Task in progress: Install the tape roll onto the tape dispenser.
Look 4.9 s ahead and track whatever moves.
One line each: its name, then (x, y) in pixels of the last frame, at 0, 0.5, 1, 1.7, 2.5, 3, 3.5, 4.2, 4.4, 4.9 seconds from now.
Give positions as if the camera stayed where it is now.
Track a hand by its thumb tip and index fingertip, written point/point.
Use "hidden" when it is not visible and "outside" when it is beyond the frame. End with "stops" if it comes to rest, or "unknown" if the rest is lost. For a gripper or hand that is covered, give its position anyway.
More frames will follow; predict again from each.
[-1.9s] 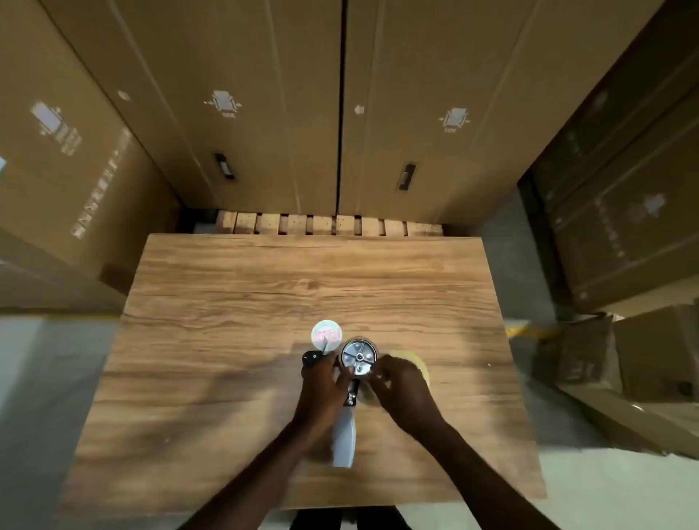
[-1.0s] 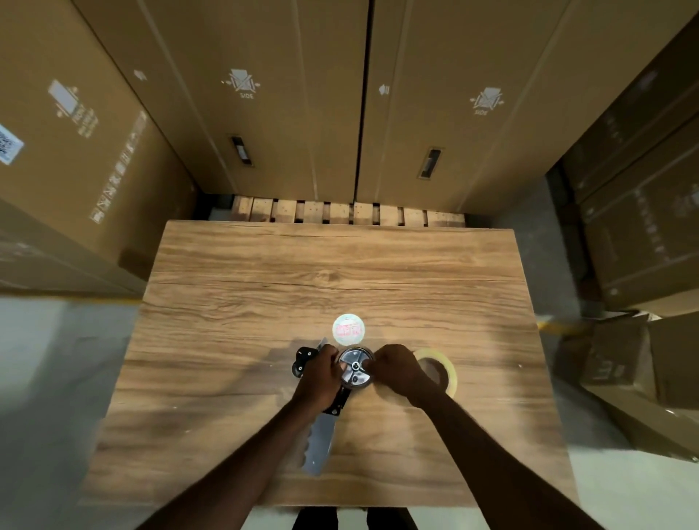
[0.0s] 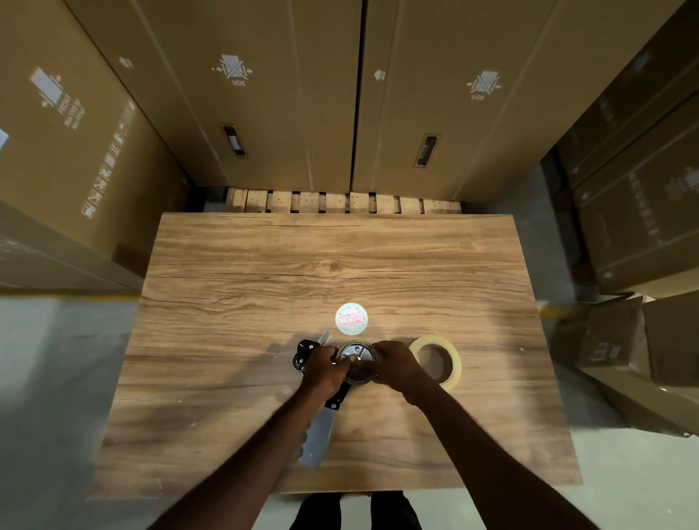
tape dispenser with grey handle: (334, 398) (334, 399) (344, 388) (339, 393) (341, 394) (343, 395) (327, 400) stops
yellowish clear tape roll: (435, 363) (435, 363) (435, 363) (435, 363) (435, 363) (430, 365) (401, 346) (377, 342) stops
nearly empty brown tape roll: (357, 362) (356, 363) (358, 369) (433, 275) (428, 284) stops
left hand: (354, 356)/(342, 371) (357, 357)/(343, 369) (355, 361)/(340, 365) (352, 369)/(346, 366) (351, 367)/(345, 359) (353, 374)/(349, 368) (358, 344)/(358, 347) (340, 336)/(348, 341) (343, 339)/(348, 343) (342, 346)/(346, 349)
right hand: (354, 366)/(362, 365) (362, 373)/(371, 374) (360, 368)/(375, 362) (444, 274)/(446, 287) (433, 314)/(447, 316) (422, 409)/(435, 331) (388, 379)/(410, 312) (363, 377)/(393, 310) (364, 378)/(393, 309) (367, 382)/(393, 311)

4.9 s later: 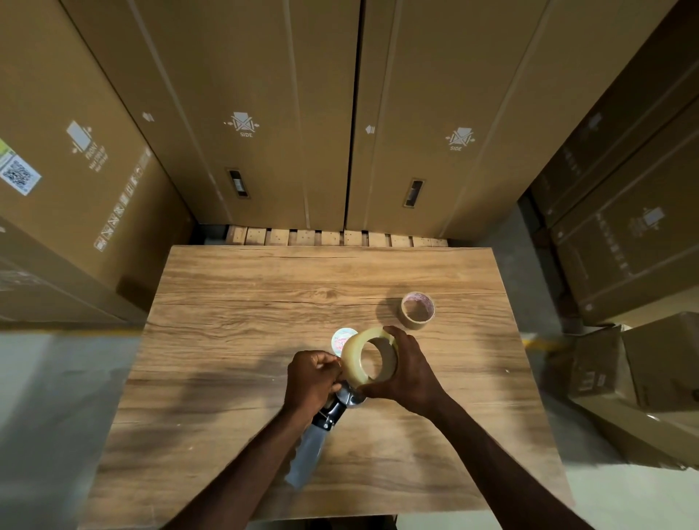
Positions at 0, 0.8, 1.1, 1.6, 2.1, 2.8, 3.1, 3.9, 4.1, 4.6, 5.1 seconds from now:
yellowish clear tape roll: (370, 360) (364, 372) (362, 366) (363, 354) (363, 355) (354, 372) (352, 376) (351, 379) stops
left hand: (339, 363)/(342, 366) (331, 376)/(332, 383) (335, 356)/(330, 355) (336, 370)/(343, 372) (343, 378)/(344, 380) (334, 396)/(339, 400) (329, 396)/(331, 401) (319, 389)/(323, 383) (327, 377)/(328, 386) (334, 382)/(323, 388) (335, 383)/(318, 388)
right hand: (362, 397)/(385, 331) (357, 407)/(368, 348) (356, 382)/(370, 347) (356, 364)/(374, 343) (351, 373)/(380, 338) (331, 399)/(371, 350) (327, 411)/(362, 359) (366, 371)/(368, 363) (368, 371)/(372, 364) (371, 376)/(370, 370) (370, 380)/(373, 373)

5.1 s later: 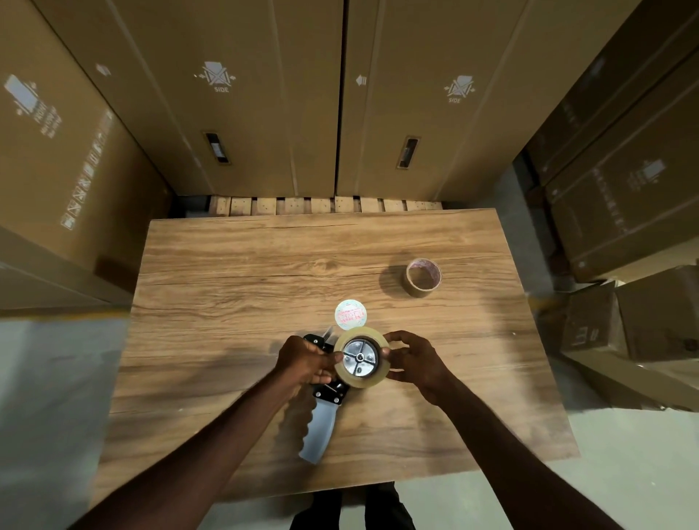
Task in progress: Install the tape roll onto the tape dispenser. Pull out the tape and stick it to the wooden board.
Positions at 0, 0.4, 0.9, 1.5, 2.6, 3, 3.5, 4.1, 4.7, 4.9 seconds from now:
tape dispenser with grey handle: (330, 391) (330, 391) (330, 391) (330, 389) (327, 376) (329, 383) (329, 384) (336, 395) stops
left hand: (345, 359)/(326, 364) (351, 359)/(330, 362) (330, 375)/(325, 373) (326, 375)/(326, 372) (316, 376)/(320, 377) (321, 377)/(323, 381) (320, 380)/(322, 382) (322, 383)/(328, 386) (297, 403)/(300, 402) (289, 411)/(295, 412)
right hand: (381, 352)/(382, 345) (378, 353)/(379, 348) (384, 345)/(394, 339) (307, 423)/(321, 384) (329, 415)/(314, 386) (338, 417)/(318, 387) (345, 416)/(315, 387) (351, 417)/(340, 397) (366, 424)/(340, 388) (370, 420)/(334, 395)

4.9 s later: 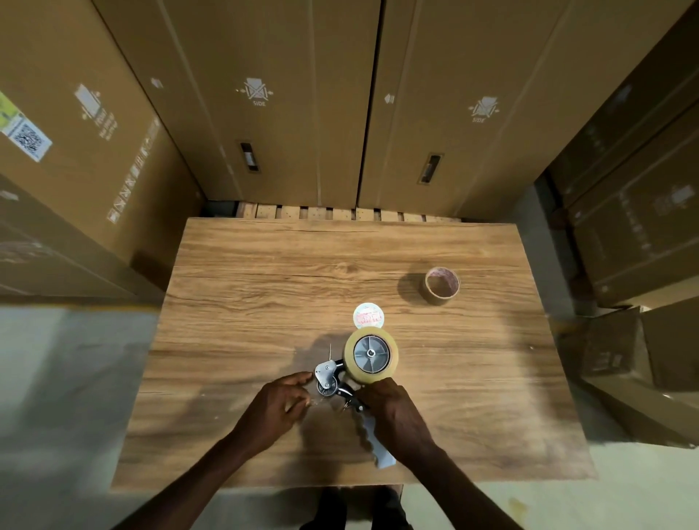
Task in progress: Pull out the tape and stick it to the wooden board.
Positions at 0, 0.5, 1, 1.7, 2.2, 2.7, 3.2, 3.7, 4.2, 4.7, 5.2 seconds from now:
tape dispenser with grey handle: (348, 392) (349, 390) (349, 390) (347, 388) (345, 390) (354, 389) (374, 383) (422, 353) (449, 335) (430, 338) (433, 341)
yellowish clear tape roll: (371, 354) (371, 353) (371, 353) (370, 353) (372, 355) (371, 354) (393, 343) (446, 314) (477, 297) (453, 311) (455, 314)
left hand: (306, 403)/(312, 404) (298, 398)/(299, 399) (301, 398)/(304, 396) (304, 399)/(306, 399) (301, 393)/(305, 395) (301, 395)/(304, 397) (323, 368)/(327, 371) (374, 346)/(373, 334) (407, 340)/(408, 318) (386, 299)/(390, 309) (370, 276)/(366, 278)
right hand: (383, 419)/(350, 390) (366, 412)/(349, 392) (360, 416)/(353, 399) (348, 413)/(347, 393) (344, 407)/(349, 393) (340, 415)/(383, 389) (362, 406)/(379, 393) (407, 365)/(416, 369) (429, 343)/(429, 353) (420, 357)/(415, 364) (424, 362)/(420, 375)

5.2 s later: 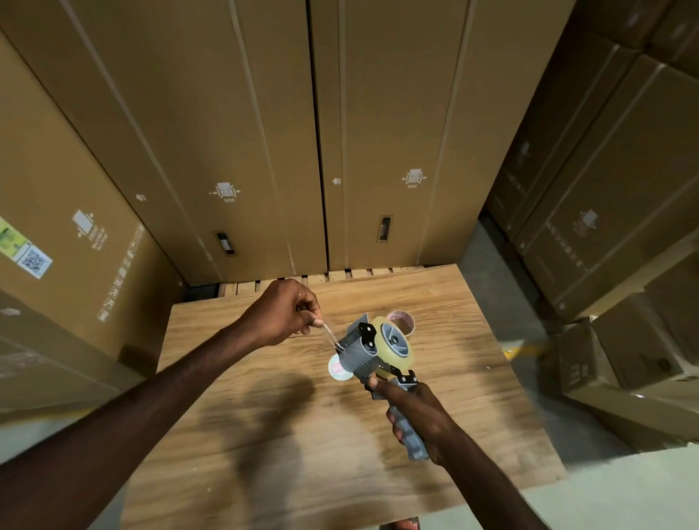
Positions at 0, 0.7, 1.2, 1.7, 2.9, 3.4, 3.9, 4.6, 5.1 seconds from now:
tape dispenser with grey handle: (382, 369) (393, 382) (397, 388) (373, 410) (355, 412) (356, 414) (401, 472) (436, 529) outside
yellowish clear tape roll: (391, 342) (402, 349) (415, 340) (383, 363) (358, 379) (359, 378) (406, 440) (440, 500) (432, 503)
left hand: (318, 323)/(315, 325) (302, 342)/(307, 340) (306, 358)/(301, 346) (308, 359)/(302, 357) (313, 371)/(299, 346) (311, 372)/(301, 346) (312, 375)/(301, 347) (311, 376)/(302, 351) (311, 371)/(298, 353)
right hand: (371, 384)/(375, 399) (380, 399)/(387, 406) (380, 421)/(397, 377) (377, 432)/(383, 393) (364, 430)/(371, 405) (363, 429)/(371, 406) (413, 492)/(418, 445) outside/(460, 519) outside

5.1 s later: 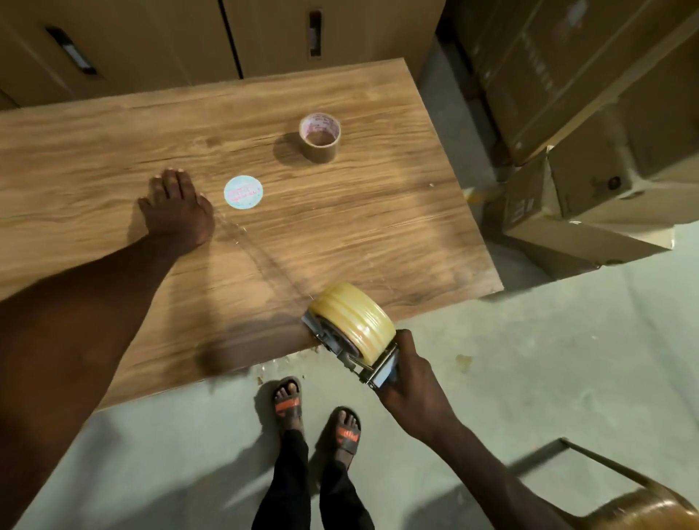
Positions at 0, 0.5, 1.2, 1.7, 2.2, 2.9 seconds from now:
tape dispenser with grey handle: (352, 360) (374, 385) (405, 397) (408, 372) (333, 266) (257, 212)
yellowish clear tape roll: (351, 323) (376, 352) (414, 351) (427, 318) (345, 212) (262, 166)
right hand: (377, 382)/(385, 351) (398, 407)/(408, 377) (408, 423)/(424, 403) (411, 401)/(424, 373) (339, 294)/(346, 263) (253, 235)/(251, 236)

